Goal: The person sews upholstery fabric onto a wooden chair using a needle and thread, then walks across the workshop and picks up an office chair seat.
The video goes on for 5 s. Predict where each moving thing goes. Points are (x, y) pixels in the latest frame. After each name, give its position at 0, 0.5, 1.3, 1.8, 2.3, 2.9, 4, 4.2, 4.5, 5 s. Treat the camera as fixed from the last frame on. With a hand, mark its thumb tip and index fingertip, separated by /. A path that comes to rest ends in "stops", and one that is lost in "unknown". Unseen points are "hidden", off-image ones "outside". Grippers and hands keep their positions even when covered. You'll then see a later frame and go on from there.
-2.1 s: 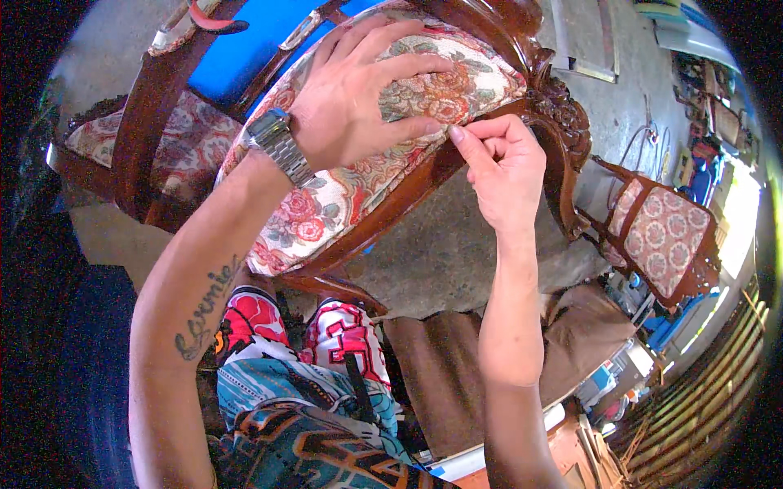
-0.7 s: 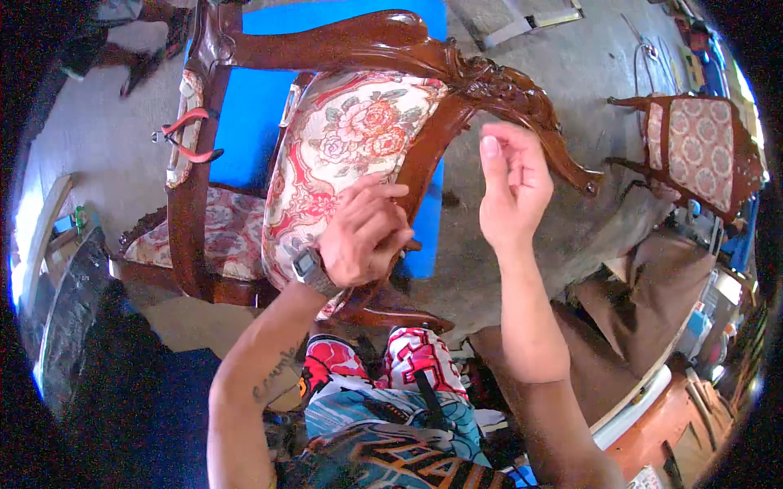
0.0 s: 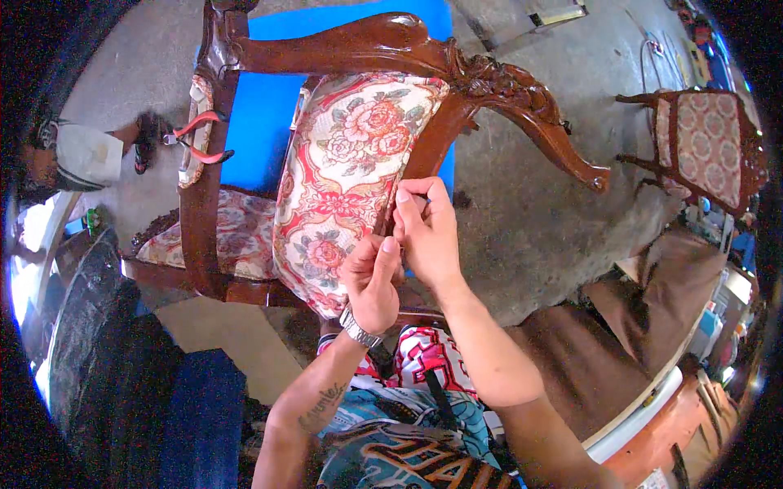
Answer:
sewing needle with thread: (391, 236) (365, 244) (418, 227) (433, 181) (435, 183) (412, 193) (417, 188) stops
left hand: (385, 239)/(393, 260) (349, 247)/(366, 258) (410, 239)/(426, 218) (408, 212)/(401, 185) (404, 226)/(398, 214) (393, 228)/(389, 225) (396, 231)/(405, 216) stops
right hand: (398, 191)/(399, 190) (398, 208)/(395, 202) (414, 261)/(420, 248) (460, 182)/(458, 192) (442, 195)/(439, 195) (416, 208)/(417, 204) (429, 200)/(430, 189) (425, 206)/(427, 197) (424, 200)/(425, 189) (425, 201)/(426, 198)

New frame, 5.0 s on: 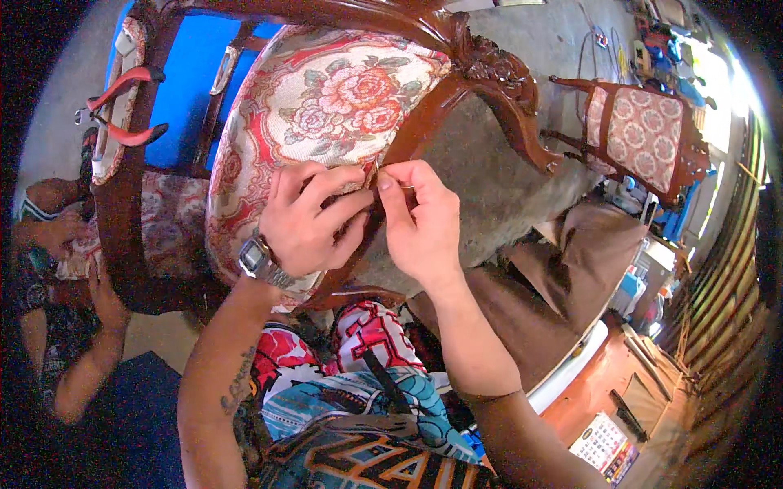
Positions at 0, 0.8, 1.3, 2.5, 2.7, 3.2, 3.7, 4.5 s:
sewing needle with thread: (379, 167) (364, 182) (362, 184) (376, 175) (377, 181) (378, 170) (377, 177) (340, 164)
left hand: (353, 214)/(365, 197) (343, 212)/(353, 192) (341, 207)/(350, 192) (345, 207)/(354, 193) (350, 207)/(359, 193) (347, 207)/(355, 193) (349, 209)/(354, 196) (413, 20)/outside
right hand: (389, 182)/(389, 179) (372, 196)/(378, 189) (370, 199)/(378, 192) (388, 199)/(391, 188) (392, 206)/(393, 194) (390, 194)/(392, 183) (388, 187)/(386, 176) (359, 159)/(345, 158)

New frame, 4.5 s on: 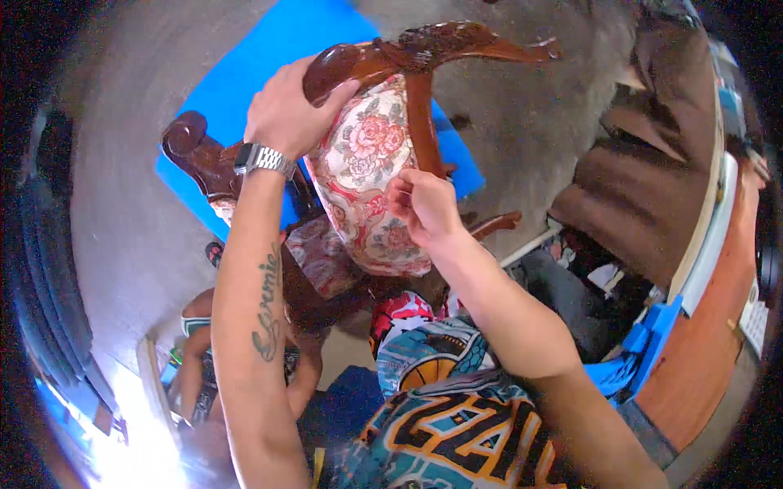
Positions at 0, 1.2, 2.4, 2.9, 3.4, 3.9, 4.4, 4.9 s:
sewing needle with thread: (395, 183) (383, 177) (400, 180) (410, 183) (410, 179) (411, 174) (405, 154) (390, 132)
left hand: (354, 88)/(313, 60) (357, 97)/(318, 68) (355, 100)/(317, 72) (354, 102)/(313, 72) (347, 102)/(308, 64) (405, 165)/(403, 153) (394, 177)/(401, 159) (385, 137)/(375, 138)
right hand: (405, 173)/(396, 178) (404, 172)/(405, 176) (408, 168)/(407, 172) (406, 181)/(410, 194) (413, 178)/(414, 191) (411, 198)/(415, 179) (429, 148)/(419, 131) (391, 129)/(396, 138)

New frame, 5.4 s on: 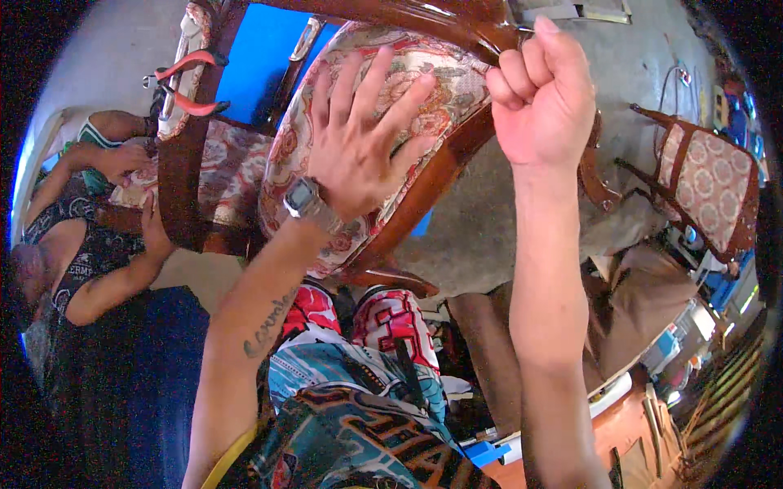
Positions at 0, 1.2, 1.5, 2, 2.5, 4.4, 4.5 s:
sewing needle with thread: (529, 31) (589, 48) (609, 67) (521, 117) (462, 130) (440, 132) (438, 131)
left hand: (431, 139)/(435, 79) (445, 138)/(454, 125) (418, 167)/(430, 119) (402, 179)/(421, 158) stops
right hand: (548, 27)/(558, 76) (600, 47)/(590, 98) (617, 62)/(605, 108) (543, 119)/(516, 117) (470, 137)/(477, 140) (451, 135)/(463, 140) (452, 129)/(466, 134)

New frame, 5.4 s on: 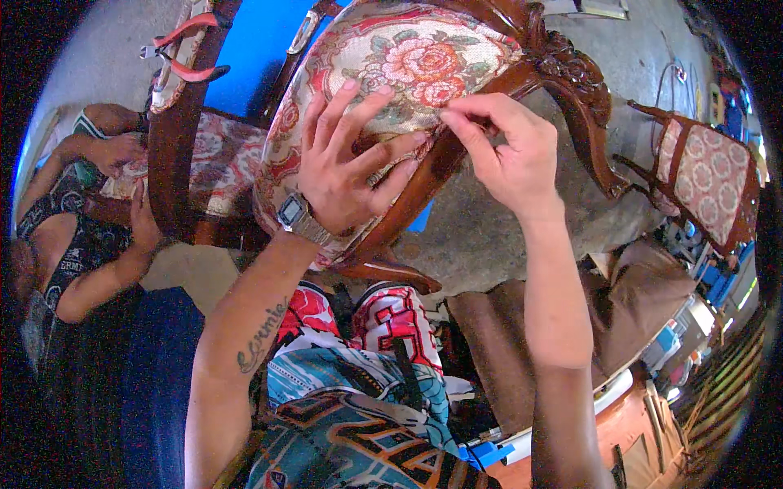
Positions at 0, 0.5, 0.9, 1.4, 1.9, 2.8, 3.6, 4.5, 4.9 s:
sewing needle with thread: (437, 116) (417, 111) (430, 196) (389, 216) hidden hidden hidden hidden hidden
left hand: (406, 160)/(421, 139) (411, 159)/(421, 149) (423, 216)/(416, 220) (384, 227)/(388, 247) (348, 422)/(343, 414) (298, 288)/(296, 273) (248, 290)/(250, 289) (538, 251)/(526, 245) (614, 189)/(613, 180)
right hand: (445, 120)/(457, 106) (438, 116)/(457, 106) (516, 135)/(509, 130) (404, 159)/(402, 166) (340, 266)/(341, 259) (407, 367)/(405, 365) (471, 371)/(471, 366) (543, 377)/(539, 375) (605, 362)/(602, 360)

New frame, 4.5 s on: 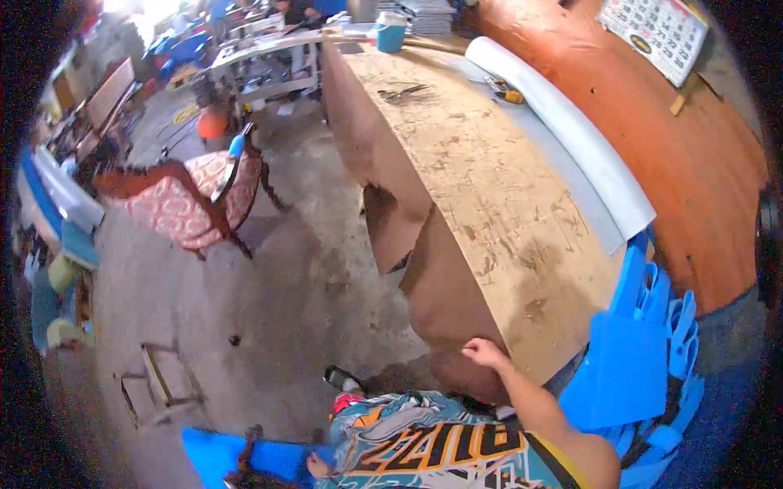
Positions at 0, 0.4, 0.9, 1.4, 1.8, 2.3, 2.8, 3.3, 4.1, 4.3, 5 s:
metal scissors: (401, 93) (401, 93) (401, 93) (358, 140) (317, 190) (267, 263) (216, 453) (224, 469) outside stops
left hand: (309, 449)/(311, 454) (243, 383)/(239, 384) (266, 186)/(261, 176) (280, 197)/(273, 197) (334, 376)/(337, 368) (350, 465)/(350, 463) outside outside outside outside outside
right hand: (463, 352)/(465, 349) (423, 240)/(423, 243) (381, 88)/(392, 96) (346, 120)/(352, 122) (310, 135)/(315, 134) (238, 274)/(253, 277) (213, 467)/(218, 461) outside/(226, 486) outside stops

